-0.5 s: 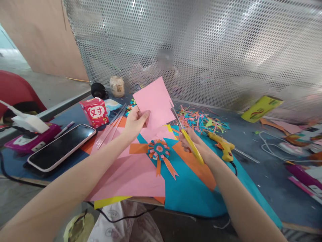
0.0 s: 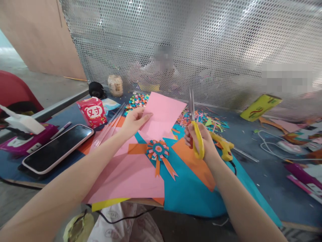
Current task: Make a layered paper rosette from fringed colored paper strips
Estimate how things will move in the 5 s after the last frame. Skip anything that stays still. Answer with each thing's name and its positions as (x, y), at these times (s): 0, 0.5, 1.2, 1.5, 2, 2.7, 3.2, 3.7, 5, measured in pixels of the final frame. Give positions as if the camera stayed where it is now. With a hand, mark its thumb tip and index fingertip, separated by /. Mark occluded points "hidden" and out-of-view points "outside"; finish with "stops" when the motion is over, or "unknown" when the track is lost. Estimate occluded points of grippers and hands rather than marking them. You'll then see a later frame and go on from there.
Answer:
pink paper sheet with notched corner: (162, 116) (152, 111) (151, 114) (150, 114) (150, 115) (149, 114) (150, 115) (150, 115) hidden
scissors with yellow and red handles: (195, 126) (188, 128) (186, 132) (186, 132) stops
left hand: (155, 114)/(152, 115) (142, 104)/(139, 110) (142, 107)/(140, 111) (142, 106)/(140, 111) (142, 107)/(139, 114) (141, 107)/(138, 112) (142, 108)/(139, 113) (143, 109)/(139, 114) unknown
right hand: (186, 122)/(189, 127) (179, 130)/(184, 129) (178, 136)/(183, 134) (178, 135)/(183, 134) (177, 135)/(184, 135) stops

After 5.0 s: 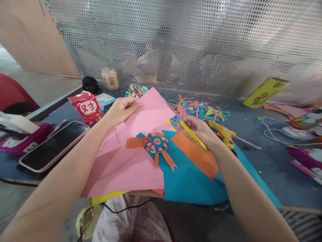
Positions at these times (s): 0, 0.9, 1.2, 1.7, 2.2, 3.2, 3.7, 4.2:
pink paper sheet with notched corner: hidden (153, 115) (153, 116) (155, 118) (157, 120) (142, 145) (144, 145) (145, 145)
scissors with yellow and red handles: (183, 125) (183, 124) (183, 125) (184, 125) (183, 125) (188, 118) (195, 113) (202, 109)
right hand: (174, 126)/(184, 128) (173, 126)/(182, 127) (173, 126)/(183, 127) (173, 126)/(183, 127) (174, 127)/(182, 127) (179, 118)/(192, 123) (189, 113)/(199, 118) (195, 110)/(204, 116)

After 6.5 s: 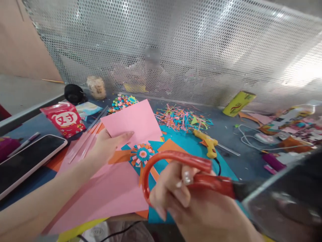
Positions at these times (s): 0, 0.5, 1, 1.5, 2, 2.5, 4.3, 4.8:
pink paper sheet with notched corner: (133, 124) (130, 123) (116, 113) (114, 113) (119, 114) (119, 114) (122, 116) (126, 118)
scissors with yellow and red handles: hidden hidden (183, 135) (172, 140) stops
left hand: (135, 132)/(130, 126) (132, 130)/(125, 126) (122, 122)/(117, 122) (120, 122)/(117, 127) (123, 123)/(121, 129) (123, 124)/(121, 128) (124, 125)/(123, 128) (126, 127)/(123, 131)

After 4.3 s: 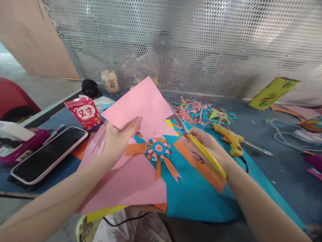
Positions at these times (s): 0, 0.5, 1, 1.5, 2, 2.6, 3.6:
pink paper sheet with notched corner: (140, 108) (143, 110) (143, 111) (146, 113) (147, 115) (146, 116) (141, 110)
scissors with yellow and red handles: (190, 136) (189, 137) (188, 136) (189, 136) (188, 136) (203, 126) (186, 139)
left hand: (141, 119)/(139, 122) (143, 120)/(139, 125) (144, 122)/(140, 124) (146, 123)/(141, 127) (146, 125)/(141, 129) (147, 124)/(142, 123) (142, 121)/(138, 124)
right hand: (177, 139)/(189, 140) (177, 138)/(188, 140) (176, 137)/(188, 140) (176, 137)/(188, 140) (176, 135)/(187, 140) (189, 118)/(199, 131) (177, 140)/(185, 141)

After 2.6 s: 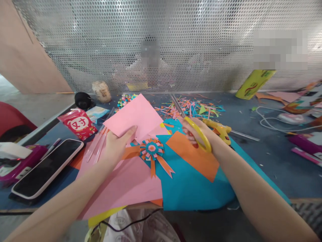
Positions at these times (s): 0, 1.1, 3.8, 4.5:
pink paper sheet with notched corner: (135, 120) (130, 115) hidden (133, 117)
scissors with yellow and red handles: (188, 122) (174, 136) stops
right hand: (174, 117)/(186, 127) (165, 138)/(174, 138) stops

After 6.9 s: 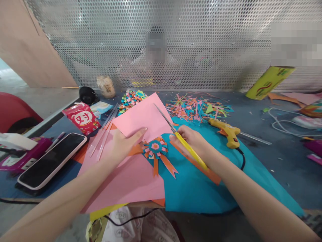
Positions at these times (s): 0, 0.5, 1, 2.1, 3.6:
pink paper sheet with notched corner: (144, 119) (144, 119) (130, 111) (130, 108) (149, 118)
left hand: (147, 128)/(141, 122) (147, 127)/(142, 124) (128, 117)/(124, 114) (126, 114)/(121, 113) (149, 132)/(145, 138)

